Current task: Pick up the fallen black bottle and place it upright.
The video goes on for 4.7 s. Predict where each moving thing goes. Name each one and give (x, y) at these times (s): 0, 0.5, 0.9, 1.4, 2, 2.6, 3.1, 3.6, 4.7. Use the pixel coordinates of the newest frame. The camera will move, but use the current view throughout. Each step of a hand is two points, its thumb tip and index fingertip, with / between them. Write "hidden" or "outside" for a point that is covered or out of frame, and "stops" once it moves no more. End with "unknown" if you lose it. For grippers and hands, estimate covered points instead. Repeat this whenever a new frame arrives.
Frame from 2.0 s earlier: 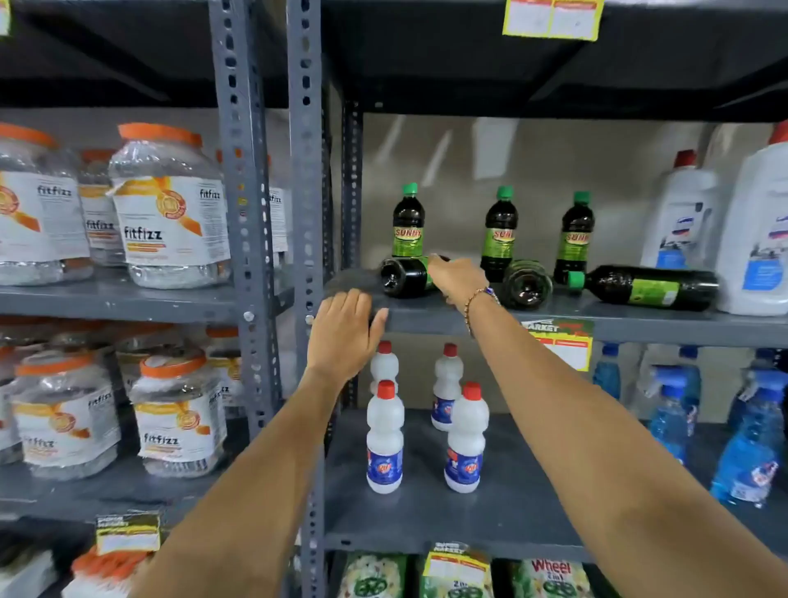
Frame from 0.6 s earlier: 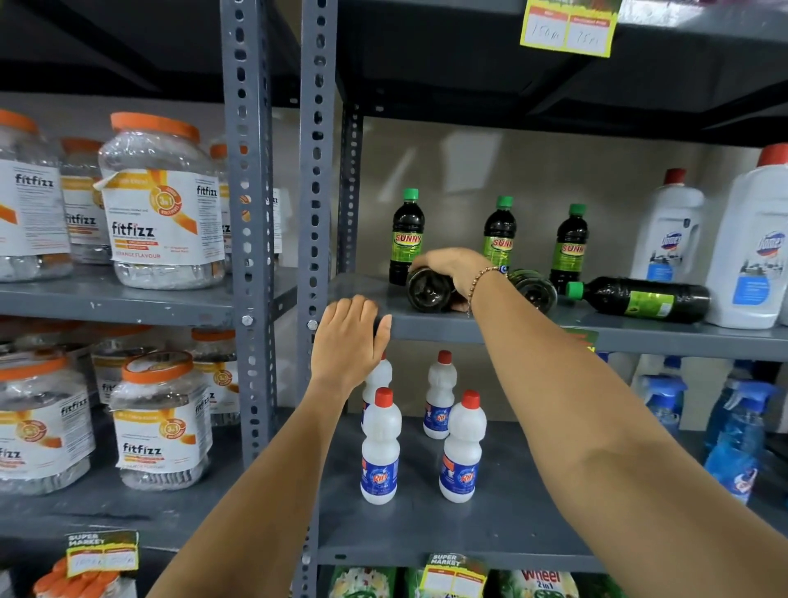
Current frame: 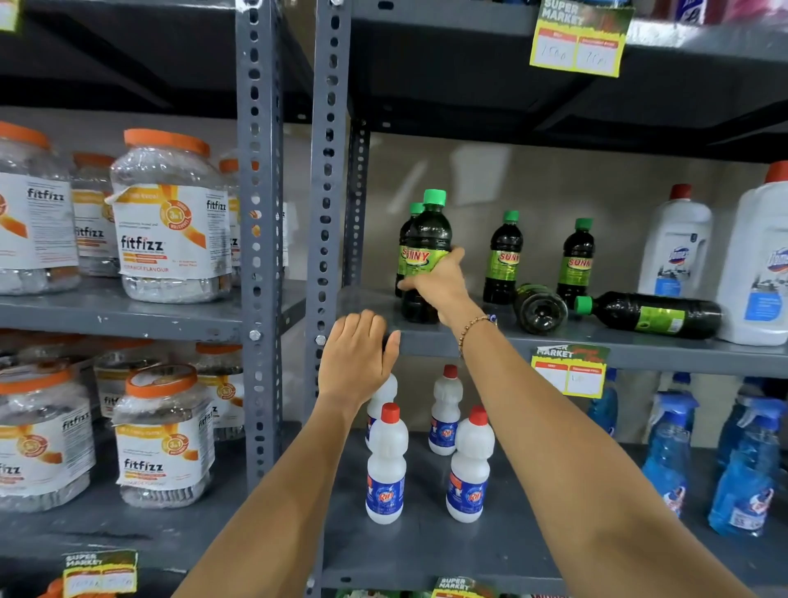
left hand: (391, 325)/(372, 334) (393, 327)/(375, 332) (393, 328)/(375, 332) (393, 328)/(376, 332) (393, 328)/(375, 333) (394, 328)/(376, 331) (394, 328)/(377, 333) (398, 306)/(383, 314) (417, 307)/(403, 289)
right hand: (399, 285)/(436, 257) (404, 305)/(435, 276) (396, 302)/(437, 276) (402, 301)/(437, 280) (395, 302)/(441, 273) (394, 308)/(439, 284) (392, 309)/(435, 288) (422, 310)/(450, 290) (442, 307)/(442, 296)

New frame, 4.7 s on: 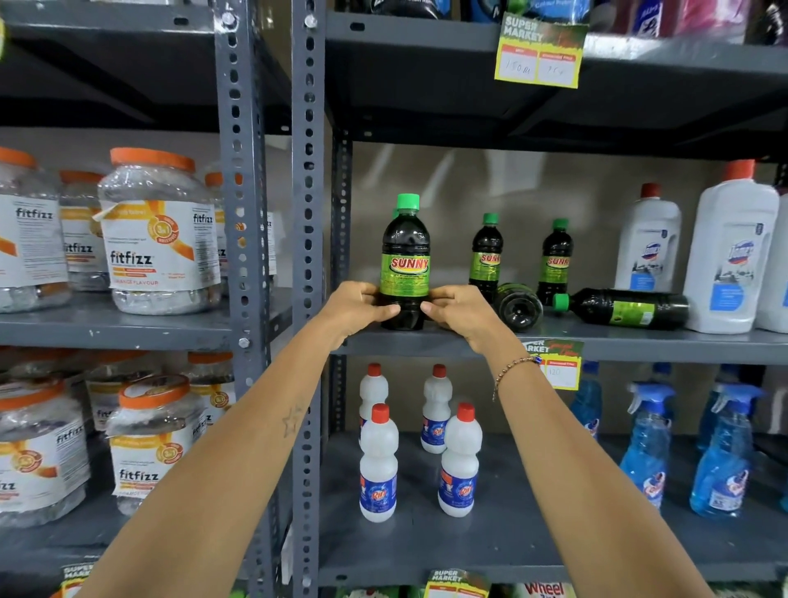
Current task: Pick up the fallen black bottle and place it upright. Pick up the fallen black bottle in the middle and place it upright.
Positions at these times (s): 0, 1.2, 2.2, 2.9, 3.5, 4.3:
black Sunny bottle with green cap: (518, 306) (539, 305) (507, 267) stops
left hand: (400, 309)/(387, 292) (492, 337)/(474, 337) stops
right hand: (424, 308)/(424, 298) (527, 295)/(538, 301) (500, 286)/(513, 278) (503, 305)/(518, 280) (499, 307)/(522, 284) (501, 314)/(515, 294)

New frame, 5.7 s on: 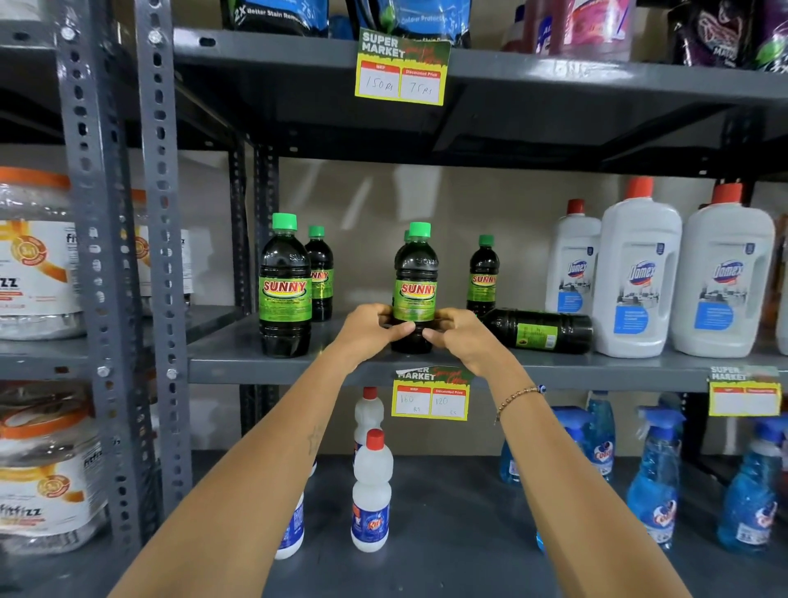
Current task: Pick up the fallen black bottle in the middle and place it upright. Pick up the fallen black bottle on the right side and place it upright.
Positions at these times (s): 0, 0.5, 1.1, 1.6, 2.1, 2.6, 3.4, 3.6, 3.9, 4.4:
black Sunny bottle with green cap: (534, 332) (534, 332) (534, 332) (534, 332) (529, 331) (533, 328) (521, 293) stops
left hand: (412, 327)/(403, 314) (411, 333)/(397, 318) (414, 334)/(396, 317) (445, 345)/(438, 364) (506, 366)/(486, 362) stops
right hand: (424, 336)/(425, 318) (426, 343)/(424, 322) (426, 342)/(425, 320) (491, 333)/(488, 323) (527, 341)/(544, 321) (517, 341)/(543, 323) (508, 335)/(525, 307) (501, 336)/(521, 311) (502, 338)/(520, 312) (501, 331)/(531, 307)

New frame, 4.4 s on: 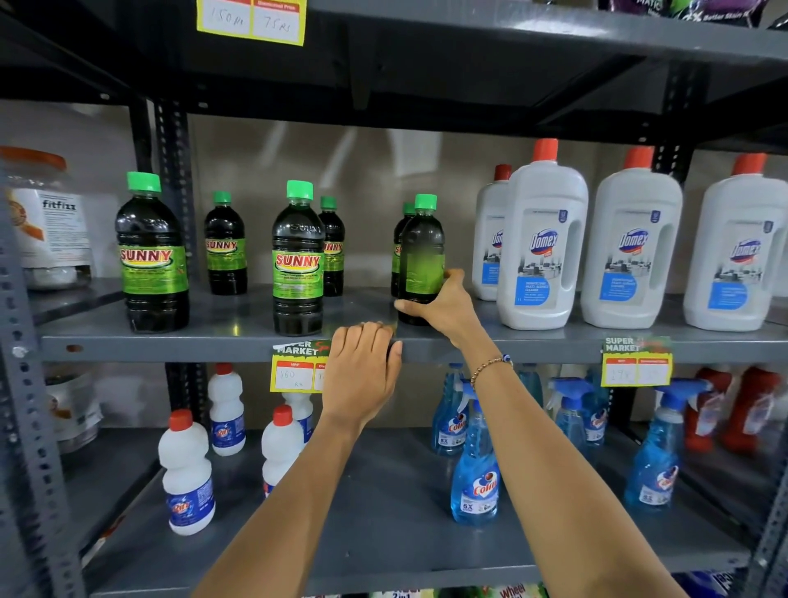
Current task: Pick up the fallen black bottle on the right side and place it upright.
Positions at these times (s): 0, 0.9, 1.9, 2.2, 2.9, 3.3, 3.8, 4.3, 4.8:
left hand: (393, 339)/(383, 333) (393, 340)/(382, 332) (393, 314)/(383, 323) (421, 290)/(390, 275) (423, 312)/(406, 292) (424, 316)/(400, 295) (416, 310)/(388, 281) (267, 273)/(203, 263) (296, 324)/(285, 285)
right hand: (400, 304)/(438, 278) (392, 313)/(424, 290) (429, 310)/(452, 292) (439, 305)/(446, 288) (436, 308)/(436, 293) (438, 310)/(436, 294) (459, 290)/(460, 288) (316, 293)/(333, 277) (313, 323)/(315, 297)

